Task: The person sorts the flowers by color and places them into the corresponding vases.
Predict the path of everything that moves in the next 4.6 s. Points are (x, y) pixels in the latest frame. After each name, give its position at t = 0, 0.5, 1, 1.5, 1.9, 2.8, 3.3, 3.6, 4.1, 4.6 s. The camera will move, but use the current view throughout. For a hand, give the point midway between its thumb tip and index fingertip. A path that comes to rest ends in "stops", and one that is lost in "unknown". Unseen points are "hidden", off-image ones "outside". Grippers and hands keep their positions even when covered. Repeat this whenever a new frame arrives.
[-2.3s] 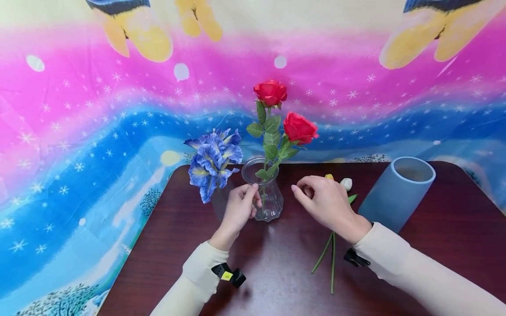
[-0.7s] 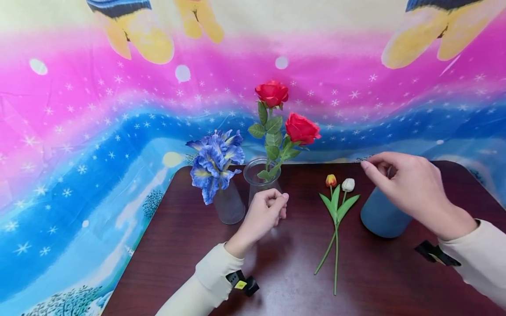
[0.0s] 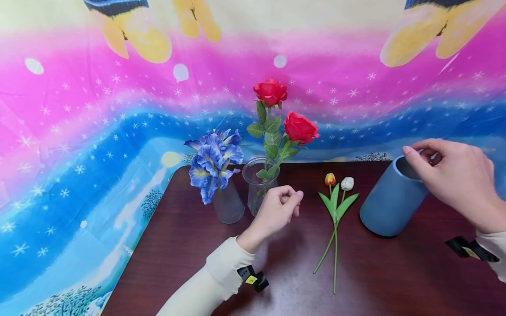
yellow-orange tulip: (334, 223) (334, 223) (334, 223) (334, 223) (334, 223) (334, 223) (332, 219) (332, 219) (326, 218) (332, 212)
left hand: (303, 200) (311, 199) (314, 205) (322, 215) (335, 229) (340, 240) (339, 239) (338, 239) (334, 235) (340, 233)
right hand: (415, 150) (428, 154) (425, 159) stops

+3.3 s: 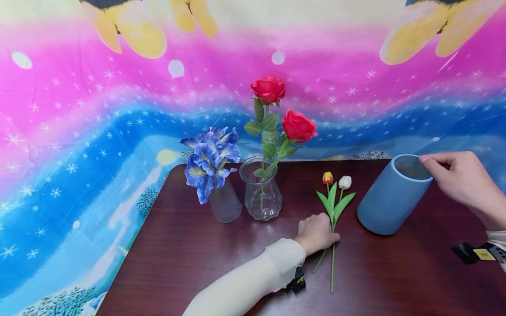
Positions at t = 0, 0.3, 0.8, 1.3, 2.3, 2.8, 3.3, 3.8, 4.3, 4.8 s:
yellow-orange tulip: (332, 221) (332, 221) (327, 220) (332, 214) (339, 181) (336, 169) (332, 159) (332, 150) (332, 140) (332, 126)
left hand: (336, 238) (336, 238) (332, 234) (338, 232) (349, 203) (350, 192) (351, 178) (354, 166) (357, 156) (361, 143)

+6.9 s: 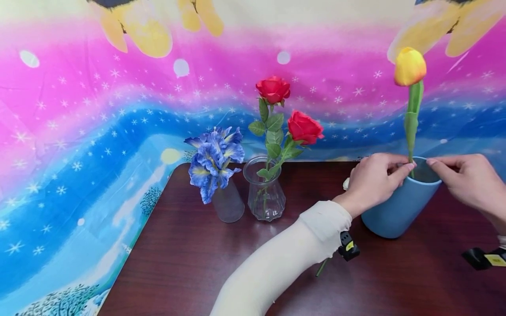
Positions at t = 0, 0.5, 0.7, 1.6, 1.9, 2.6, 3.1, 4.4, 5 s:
yellow-orange tulip: (411, 136) (417, 137) (412, 139) (410, 135) (410, 143) (409, 156) stops
left hand: (420, 164) (422, 170) (419, 173) (418, 168) (416, 167) (405, 170) (393, 175) (354, 187) (345, 201)
right hand: (434, 161) (434, 161) (435, 160) (434, 161) (434, 162) (434, 162) (437, 171) (433, 166) (432, 165)

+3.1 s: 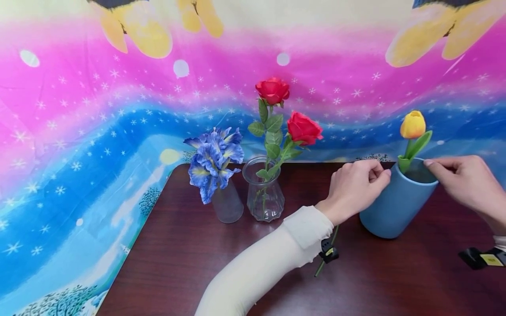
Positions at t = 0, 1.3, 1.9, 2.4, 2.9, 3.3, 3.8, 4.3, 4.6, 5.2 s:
white tulip: (337, 229) (337, 229) (337, 229) (337, 229) (337, 229) (337, 229) (336, 226) (331, 223) (334, 215) (336, 197)
left hand: (390, 175) (353, 188) (343, 202) (340, 224) (339, 235) (339, 240) (337, 241) (337, 239) (336, 235) (343, 217)

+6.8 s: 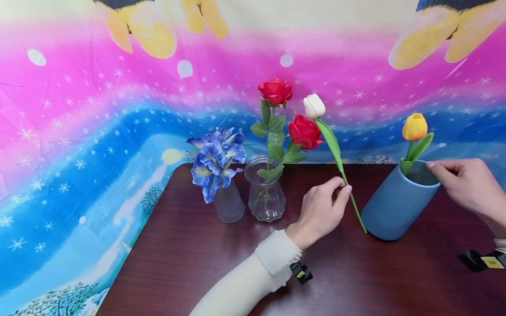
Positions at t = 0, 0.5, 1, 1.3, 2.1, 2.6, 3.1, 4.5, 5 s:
white tulip: (340, 166) (330, 161) (327, 159) (325, 158) (334, 146) (342, 142) (353, 135) (395, 140) (401, 144)
left hand: (353, 191) (349, 187) (348, 181) (349, 179) (358, 170) (366, 164) (377, 159) (411, 163) (414, 168)
right hand: (432, 167) (432, 170) (433, 170) (434, 173) (442, 174) stops

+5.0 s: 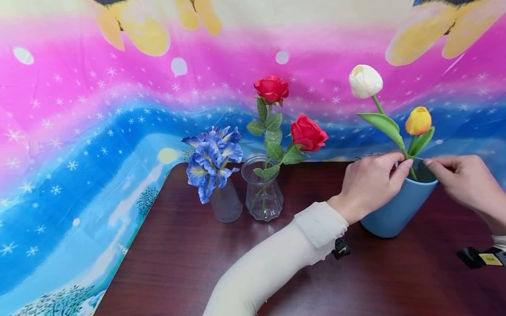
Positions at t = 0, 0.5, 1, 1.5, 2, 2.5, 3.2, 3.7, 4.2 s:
white tulip: (398, 141) (407, 141) (406, 146) (393, 154) stops
left hand: (412, 166) (415, 175) (413, 177) (414, 174) (411, 174) (408, 177) (393, 181) (385, 186) (375, 190)

